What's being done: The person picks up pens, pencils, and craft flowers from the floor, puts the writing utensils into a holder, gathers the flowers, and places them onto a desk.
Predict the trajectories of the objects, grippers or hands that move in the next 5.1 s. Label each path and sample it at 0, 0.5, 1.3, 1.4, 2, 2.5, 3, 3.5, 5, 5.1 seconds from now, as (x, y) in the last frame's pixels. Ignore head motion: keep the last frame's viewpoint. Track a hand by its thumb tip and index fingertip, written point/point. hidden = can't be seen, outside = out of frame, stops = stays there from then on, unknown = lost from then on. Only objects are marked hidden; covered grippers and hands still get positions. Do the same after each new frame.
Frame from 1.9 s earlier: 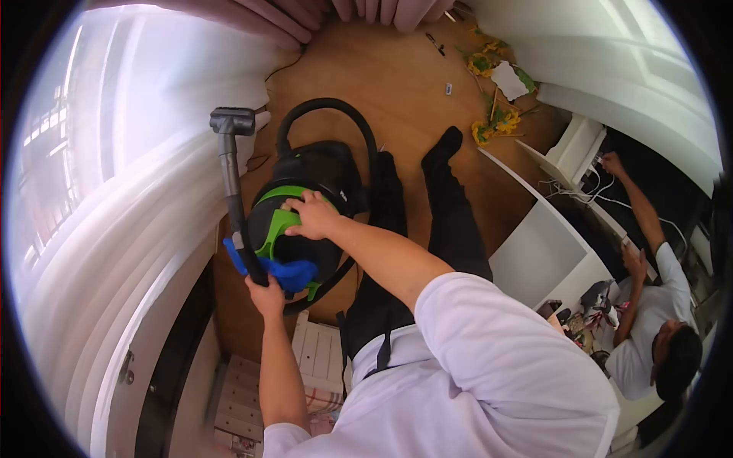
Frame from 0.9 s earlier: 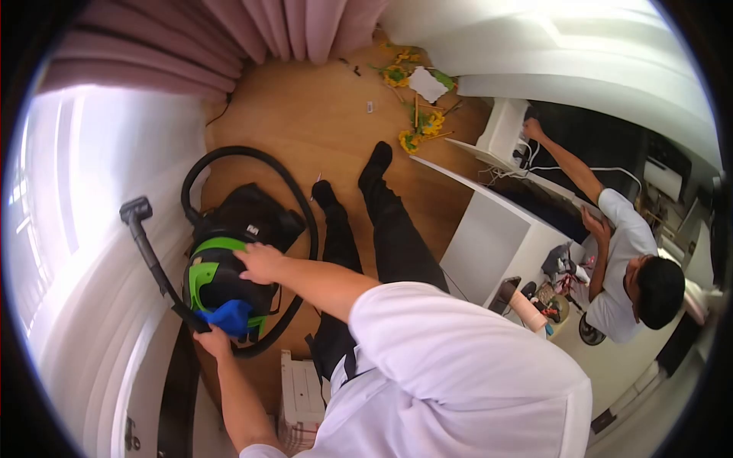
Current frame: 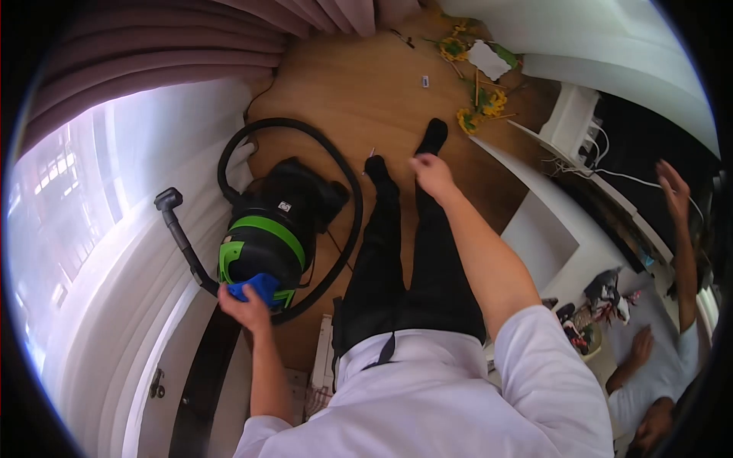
vacuum wand with nozzle: (187, 248) (295, 122) hidden hidden hidden hidden hidden hidden hidden hidden
lavender pen: (372, 153) (369, 153) (405, 66) (410, 55) (423, 51) stops
black pen: hidden hidden (450, 0) (450, 0) (450, 0) (428, 20) (436, 36) stops
left hand: (245, 287)/(223, 283) (376, 150)/(371, 147) (422, 57)/(421, 54) (427, 47)/(426, 42) (412, 7)/(415, 1) (413, 18)/(411, 13) (461, 34)/(462, 30) (510, 61)/(513, 62) (490, 49)/(491, 44) (487, 42)/(491, 35)
right hand: (412, 159)/(417, 161) (409, 124)/(409, 125) (430, 82)/(427, 88) (433, 78)/(429, 83) (483, 66)/(484, 71) (494, 95)/(505, 100) (480, 115)/(494, 117) (470, 130)/(483, 132) (502, 100)/(505, 105) (515, 109)/(518, 116)

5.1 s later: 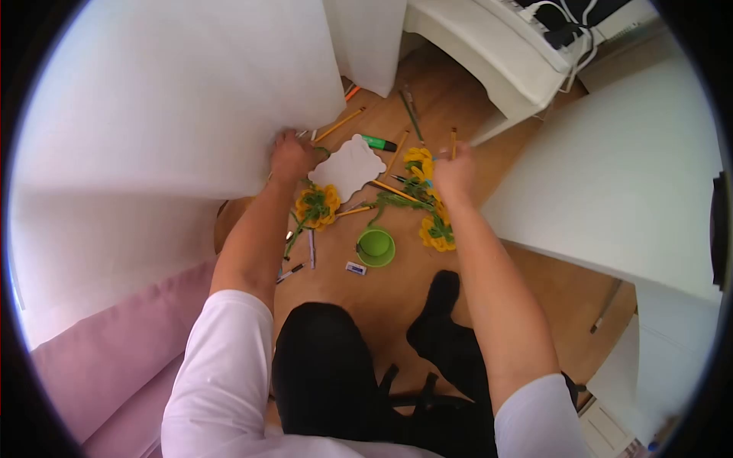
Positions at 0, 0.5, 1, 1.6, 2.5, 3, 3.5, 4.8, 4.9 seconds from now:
orange pen: (352, 93) (352, 93) (352, 93) (352, 93) (329, 127) (340, 260) (368, 261) (386, 248) (386, 248)
yellow pencil: (454, 143) (417, 148) (396, 109) (406, 120) (412, 161) (392, 267) (384, 276) hidden hidden
yellow pencil: (339, 124) (339, 124) (339, 124) (365, 116) (327, 113) (325, 250) hidden (346, 266) (346, 266)
green pencil: (411, 117) (411, 117) (411, 117) (407, 112) (417, 156) (405, 270) hidden hidden hidden
yellow daisy with blue center: hidden (260, 211) (261, 233) stops
left hand: (314, 146)/(304, 134) (324, 156)/(312, 152) (330, 180)/(329, 172) (341, 155)/(339, 148) (318, 148)/(316, 139) (311, 272)/(310, 271) (347, 268)/(335, 270) (288, 278)/(273, 255) (285, 270)/(270, 246)
right hand: (445, 148)/(458, 145) (420, 163)/(424, 167) (398, 114)/(411, 108) (415, 130)/(420, 127) (424, 167)/(426, 164) (381, 257)/(385, 263) (371, 271)/(373, 275) (373, 305)/(385, 304) (371, 303)/(381, 303)

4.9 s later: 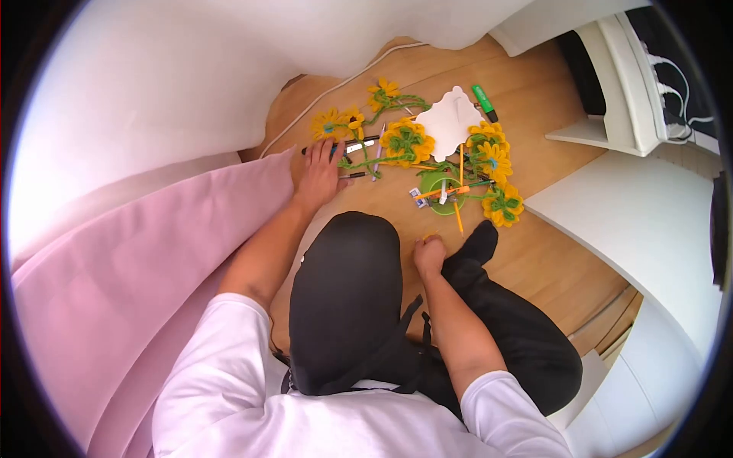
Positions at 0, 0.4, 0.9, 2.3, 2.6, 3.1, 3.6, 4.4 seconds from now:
blue-handled scissors: (339, 152) (345, 157) (355, 166) (473, 200) (470, 210) (445, 232) (445, 232) (492, 253)
black and clear pen: (352, 175) (359, 175) (372, 176) hidden hidden hidden hidden hidden
black pen: (332, 147) (350, 153) (343, 145) hidden hidden (479, 189) stops
left hand: (348, 175)/(343, 145) (335, 168)/(335, 160) (370, 169)/(363, 164) (465, 203)/(466, 194) (454, 211)/(463, 199) (508, 136)/(500, 139) (489, 192)/(473, 185) (412, 148)/(399, 131)
right hand: (418, 238)/(426, 241) (468, 235)/(476, 238) (488, 203)/(498, 198) (510, 206)/(510, 194) (493, 213)/(499, 196) (491, 210)/(492, 195) (418, 243)/(424, 253) (485, 260)/(488, 261)

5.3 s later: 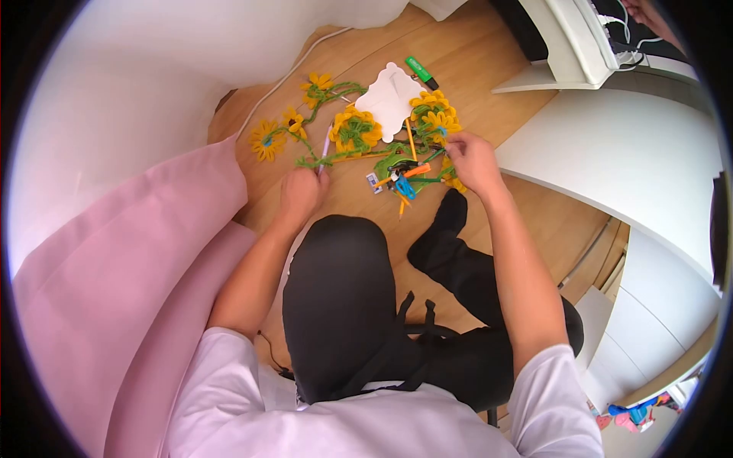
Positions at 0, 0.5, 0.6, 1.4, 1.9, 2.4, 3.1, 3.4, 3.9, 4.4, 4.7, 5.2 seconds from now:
white scalloped card: (389, 101) (400, 69) (401, 52) (411, 47) stops
lavender pen: (325, 147) (334, 127) (323, 122) (389, 96) (379, 106) (350, 133) (351, 92) (374, 70) (447, 175) (436, 178) (429, 180) (418, 183)
yellow pencil: (411, 139) (411, 139) (411, 139) (411, 139) (411, 139) (460, 112) (506, 118) (472, 159) (446, 198) hidden hidden hidden
yellow pencil: (363, 157) (363, 157) (363, 157) (363, 157) (392, 92) (394, 82) (399, 63) (402, 52) (457, 147) hidden hidden hidden
green pencil: hidden hidden hidden (392, 83) (385, 101) (357, 117) (360, 84) (354, 43) (435, 140) (420, 146) (412, 149) (398, 155)
dark green pen with silver tip: hidden hidden (425, 111) (424, 109) (424, 108) (417, 106) (525, 85) (488, 134) hidden hidden hidden hidden
large yellow flower with green base: (355, 131) (385, 101) (373, 73) (381, 50) stops
small yellow flower with dark center: (293, 121) (291, 113) (275, 106) (356, 124) stops
yellow daisy with blue center: (268, 140) (281, 150) (261, 142) (268, 129) stops
yellow daisy with blue center: (441, 127) (458, 108) (461, 104) (485, 78) (475, 71) stops
large yellow flower with green base: (432, 111) (432, 111) (432, 111) (464, 86) (474, 100) stops
left hand: (323, 174)/(317, 174) (318, 140)/(317, 134) (306, 135)/(303, 129) (369, 95)/(368, 87) (361, 112)/(354, 108) (335, 141)/(333, 134) (347, 105)/(347, 91) (404, 93)/(394, 96) (449, 190)/(446, 172) (419, 180)/(431, 162) (424, 189)/(429, 179) (428, 151)/(425, 136)
right hand: (450, 146)/(451, 141) (441, 138)/(436, 128) (443, 141)/(442, 135) (423, 106)/(423, 107) (442, 119)/(448, 97) (432, 109)/(439, 92) (521, 94)/(523, 82) (486, 144)/(491, 133) (442, 191)/(450, 179) (430, 193)/(439, 180) (437, 196)/(440, 188) (441, 205)/(452, 186)

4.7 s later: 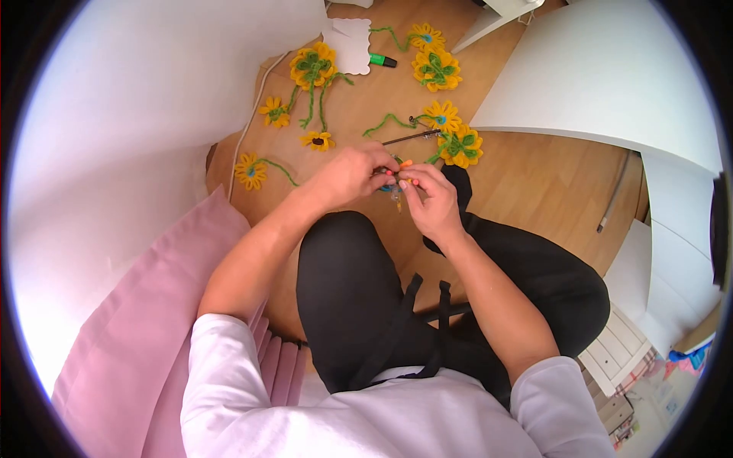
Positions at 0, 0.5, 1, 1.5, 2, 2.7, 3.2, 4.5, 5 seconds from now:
green highlighter: (383, 61) (383, 61) (383, 61) (383, 61) (383, 61) (381, 61) (365, 120) (377, 165) (375, 184)
white and blue eraser: hidden hidden hidden (316, 158) (393, 164) (393, 164) hidden hidden hidden
left hand: (389, 181)/(391, 170) (371, 147)/(370, 131) (368, 189)/(364, 172) (315, 162)/(311, 157) (346, 163)/(334, 147) (365, 67)/(375, 54) (354, 124)/(352, 112) (375, 153)/(357, 153) (390, 150)/(373, 156)
right hand: (405, 184)/(406, 174) (415, 190)/(420, 168) (423, 170)/(425, 177) (457, 175)/(458, 177) (409, 178)/(417, 175) (415, 124)/(418, 125) (416, 191)/(420, 191) (411, 171)/(405, 172) (401, 160)/(393, 162)

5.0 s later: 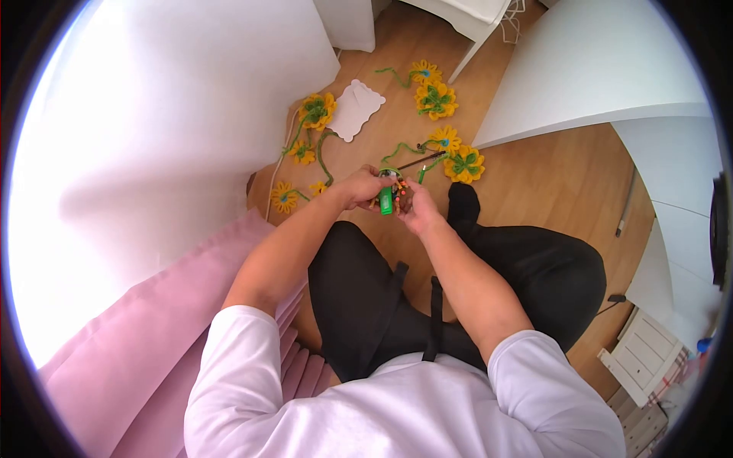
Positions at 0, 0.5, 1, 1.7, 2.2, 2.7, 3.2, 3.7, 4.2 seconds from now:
green highlighter: (386, 200) (390, 193) (373, 172) stops
small yellow flower with dark center: (321, 189) (321, 189) (321, 189) (321, 189) (321, 189) (333, 193) (339, 200) (346, 210) (340, 208)
left hand: (394, 170)/(383, 177) (399, 213)/(392, 179) (373, 193)/(371, 179) (355, 169)/(347, 164) (314, 176)/(312, 171) (326, 164)/(323, 167) (336, 176)/(332, 171) (352, 179)/(350, 176) (350, 175)/(344, 183)
right hand: (407, 179)/(401, 181) (410, 168)/(405, 178) (418, 165)/(427, 166) (375, 176)/(379, 175) (380, 164)/(389, 159) (429, 166)/(437, 162) (356, 153)/(358, 150) (407, 178)/(410, 183) (392, 186)/(400, 199)

